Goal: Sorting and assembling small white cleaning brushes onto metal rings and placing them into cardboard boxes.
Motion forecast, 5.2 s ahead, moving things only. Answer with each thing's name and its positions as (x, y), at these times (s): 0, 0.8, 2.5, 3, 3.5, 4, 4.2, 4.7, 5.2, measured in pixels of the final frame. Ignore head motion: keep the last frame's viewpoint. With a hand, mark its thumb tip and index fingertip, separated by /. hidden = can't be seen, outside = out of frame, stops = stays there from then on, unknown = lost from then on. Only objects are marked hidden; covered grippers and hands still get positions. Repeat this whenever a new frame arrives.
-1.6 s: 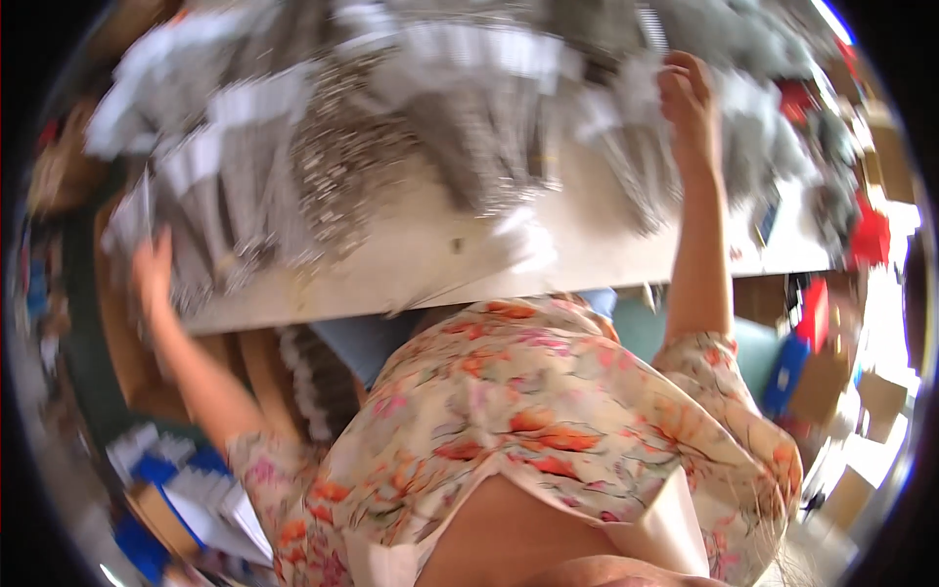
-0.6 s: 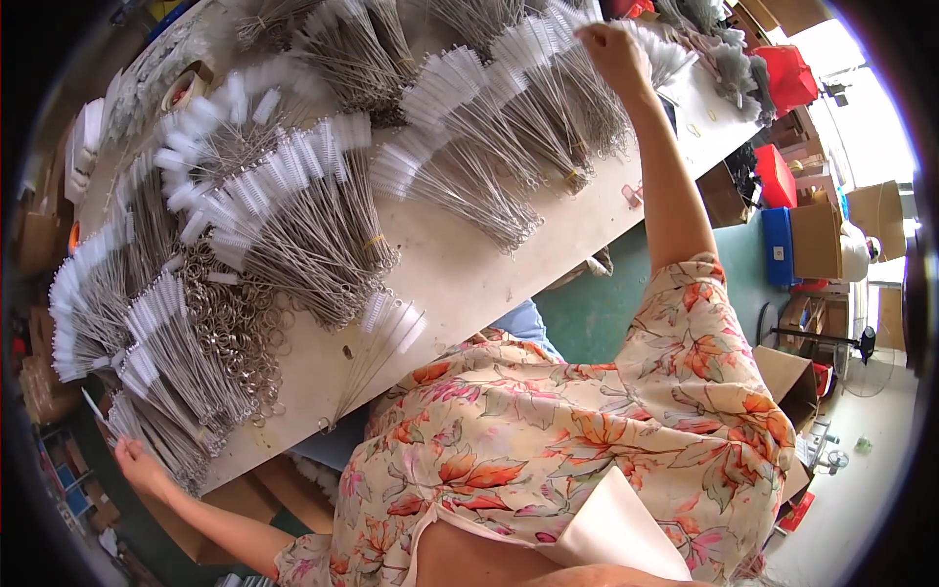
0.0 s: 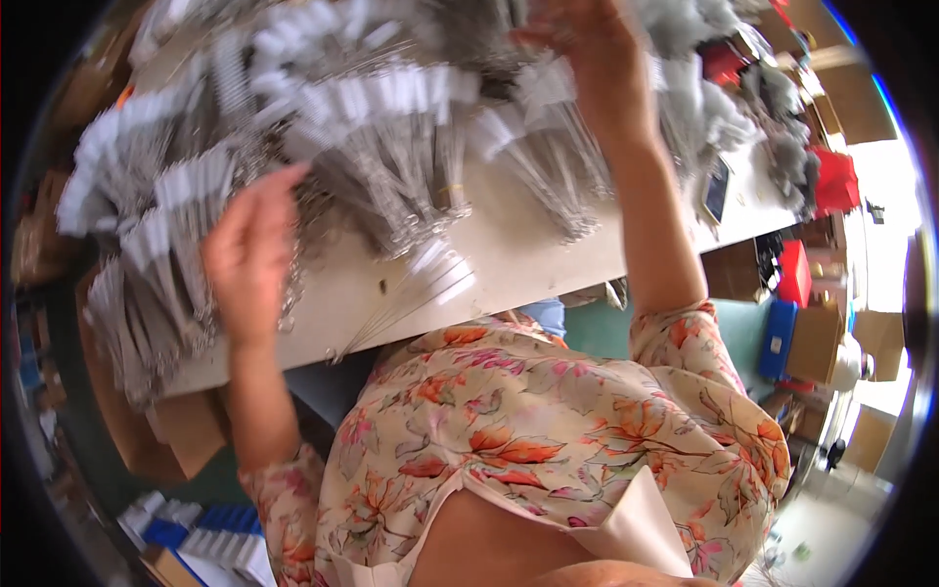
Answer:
white brush set on a metal ring: (411, 298) (411, 298) (305, 315) (248, 290) (233, 298) (260, 293) (240, 299) (227, 378) (225, 421)
bunch of white wire brushes: (602, 22) (345, 241) (343, 316) (272, 306) (238, 300) (260, 293) (240, 299) (227, 379) (225, 422)
left hand: (273, 190)/(289, 165) (322, 273)/(215, 147) (271, 311)/(277, 280) (213, 289)/(183, 238) (195, 258)/(194, 225) (202, 261)/(213, 241) (222, 293)/(235, 273) (146, 367)/(168, 345) (171, 417)/(168, 397)
right hand: (584, 10)/outside (354, 216)/(345, 233) (324, 306)/(324, 318) (238, 262)/(239, 258) (237, 262)/(233, 245) (246, 245)/(245, 234) (272, 247)/(252, 234) (244, 288)/(218, 262) (202, 280)/(188, 287)

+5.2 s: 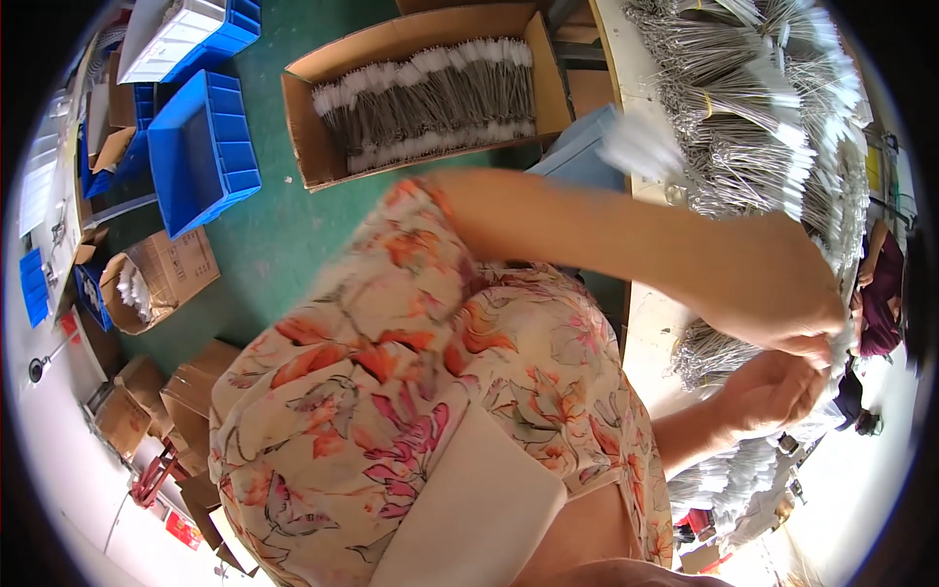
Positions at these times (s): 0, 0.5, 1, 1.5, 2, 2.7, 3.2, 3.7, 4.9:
white brush set on a metal ring: (653, 158) (418, 70) hidden hidden hidden hidden hidden hidden hidden
bunch of white wire brushes: (653, 158) (418, 70) hidden hidden hidden hidden hidden hidden hidden
left hand: (816, 355)/(816, 335) (458, 129)/(461, 124) (528, 128)/(531, 123) (526, 86)/(515, 84) (518, 83)/(506, 81) (435, 88)/(420, 84) (448, 96)/(433, 100) (517, 63)/(508, 61) unknown
right hand: (809, 357)/(813, 337) (616, 212)/(617, 217) (613, 226)/(620, 226) (621, 202)/(623, 202) (633, 214)/(636, 219) (622, 233)/(629, 250) (622, 225)/(629, 239) (614, 228)/(621, 242) (811, 559)/(833, 537)

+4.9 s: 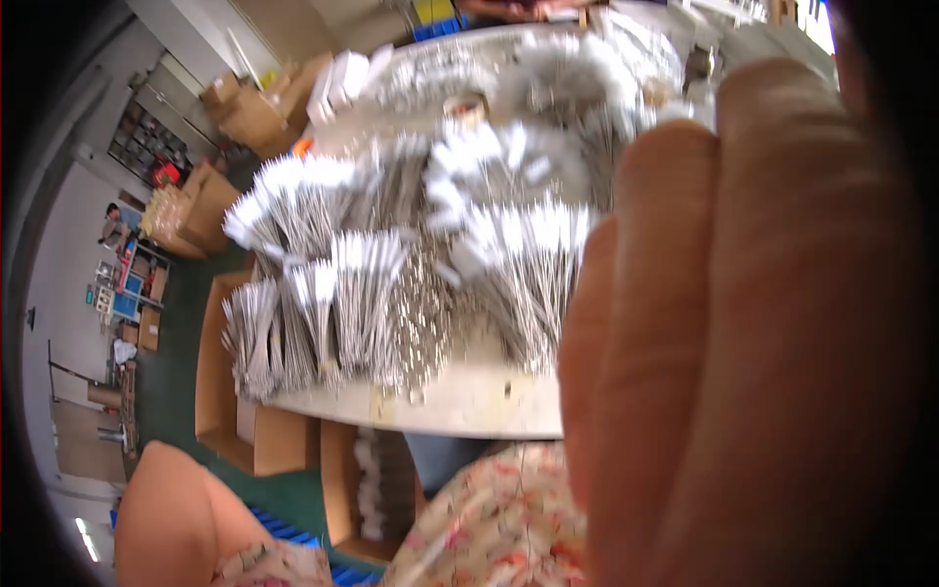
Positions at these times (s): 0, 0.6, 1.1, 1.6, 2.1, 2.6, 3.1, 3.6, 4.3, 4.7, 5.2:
few white wire brushes: hidden hidden hidden hidden hidden (353, 164) (299, 131) (398, 347) (385, 314) (433, 238) hidden
white wire brush set: hidden hidden hidden hidden (462, 182) (512, 62) (694, 124) (691, 91) (600, 112) (582, 135) (561, 436)

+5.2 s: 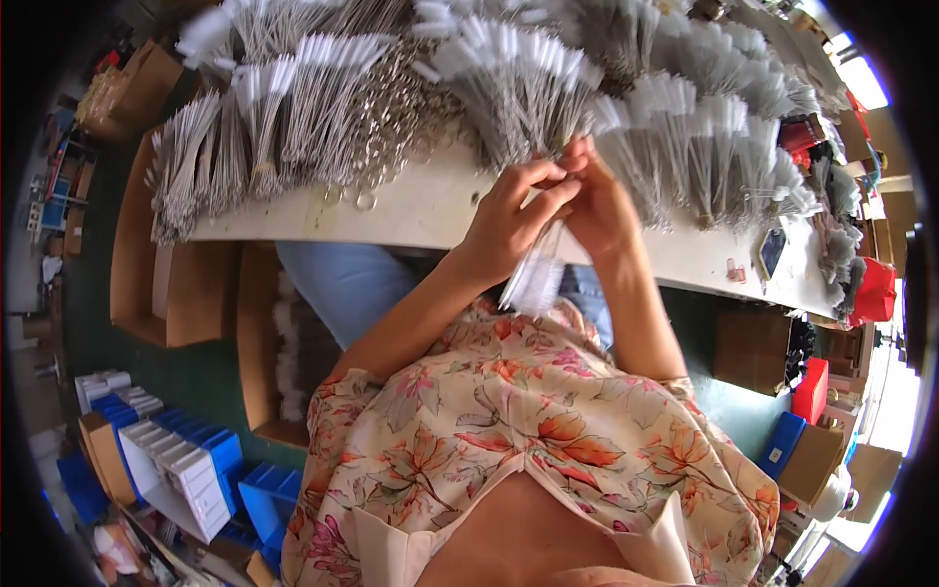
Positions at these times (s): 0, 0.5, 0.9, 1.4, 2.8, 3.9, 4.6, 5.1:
white wire brush set: (543, 257) (534, 231) (640, 209) (466, 157) (568, 156) (530, 188) (509, 195) (509, 195)
metal ring: hidden hidden hidden (446, 150) (429, 181) (427, 192) (419, 200) (414, 205)
left hand: (561, 207)/(575, 185) (503, 242)/(503, 223) (463, 197)/(456, 181) (440, 136)/(436, 132) (418, 175)/(437, 152) (383, 120)/(386, 103) (220, 101)/(218, 112) (201, 161)/(199, 171)
right hand: (592, 142)/(575, 145) (536, 223)/(533, 226) (548, 222)/(545, 218) (463, 137)/(461, 151) (461, 204)/(449, 188) (443, 195)/(444, 190) outside/(600, 9) (631, 146)/(635, 151)

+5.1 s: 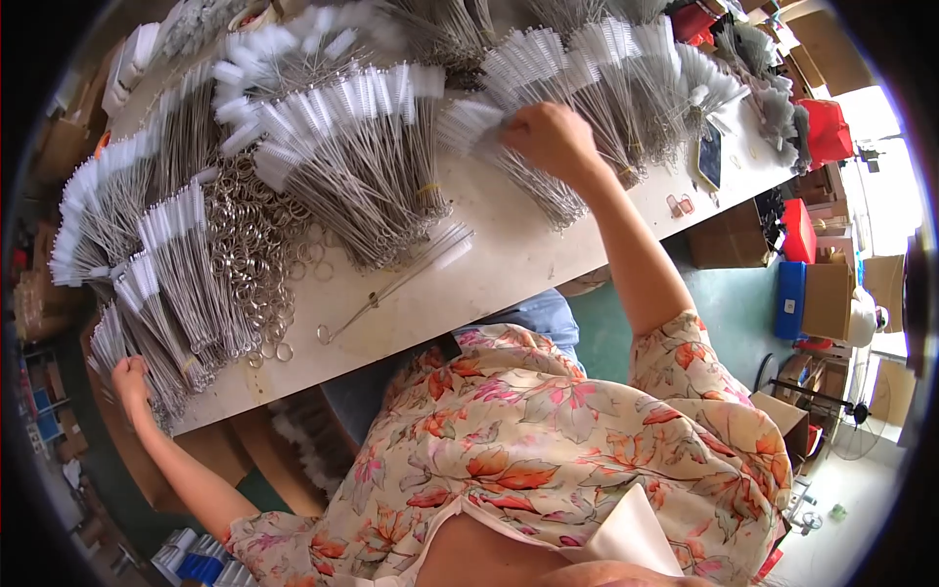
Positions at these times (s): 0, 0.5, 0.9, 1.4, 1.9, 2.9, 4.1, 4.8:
white wire brush set: (403, 279) (403, 279) (403, 279) (403, 279) (403, 279) (403, 279) (299, 362) (295, 370)
metal ring: (324, 335) (324, 335) (324, 335) (324, 335) hidden hidden (278, 312) (278, 344)
few thin white wire brushes: (117, 352) (119, 361) (140, 355) (184, 175) (273, 393) hidden hidden hidden
bunch of white wire brushes: (477, 129) (662, 37) (710, 85) outside (273, 393) (609, 206) (303, 349) (318, 371)
left hand: (137, 357)/(141, 365) (139, 377)/(140, 367) (158, 386)/(157, 372) (267, 239)/(261, 199) (306, 280)/(285, 263) (318, 335)/(294, 334) (258, 333)/(234, 311) (255, 362)/(260, 350)
right hand: (506, 134)/(514, 134) (692, 19)/(675, 14) (701, 94)/(701, 103) outside (393, 172)/(374, 172) (521, 250)/(518, 251) (274, 322)/(270, 308) (286, 349)/(284, 338)

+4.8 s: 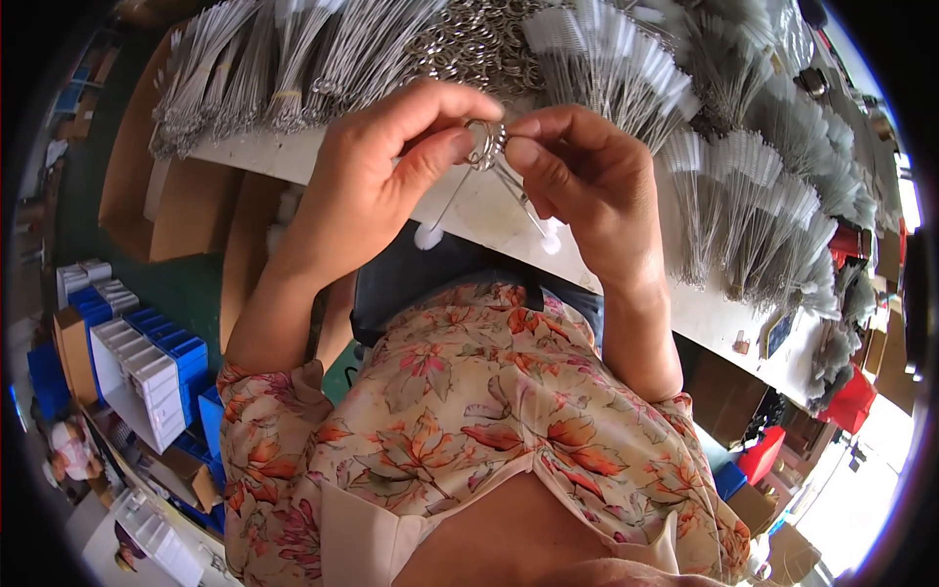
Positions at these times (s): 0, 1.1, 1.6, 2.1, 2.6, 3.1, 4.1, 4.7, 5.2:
white wire brush set: (491, 176) (192, 297) (275, 292) hidden hidden hidden hidden hidden hidden
bunch of white wire brushes: (521, 198) (186, 304) (276, 292) hidden hidden hidden hidden hidden hidden
few large white wire brushes: hidden hidden hidden hidden hidden outside (771, 94) (699, 18) (735, 36)
left hand: (476, 128)/(477, 127) (79, 313)/(76, 303) (332, 257)/(333, 253) (329, 248)/(326, 238) outside outside outside outside outside/(440, 16)
right hand: (515, 151)/(514, 142) (432, 227)/(430, 223) (421, 228)/(419, 224) (423, 220)/(422, 216) (560, 124)/(551, 113) (637, 11)/(647, 20) (778, 113)/(781, 116) (708, 43)/(712, 43) (731, 65)/(742, 68)

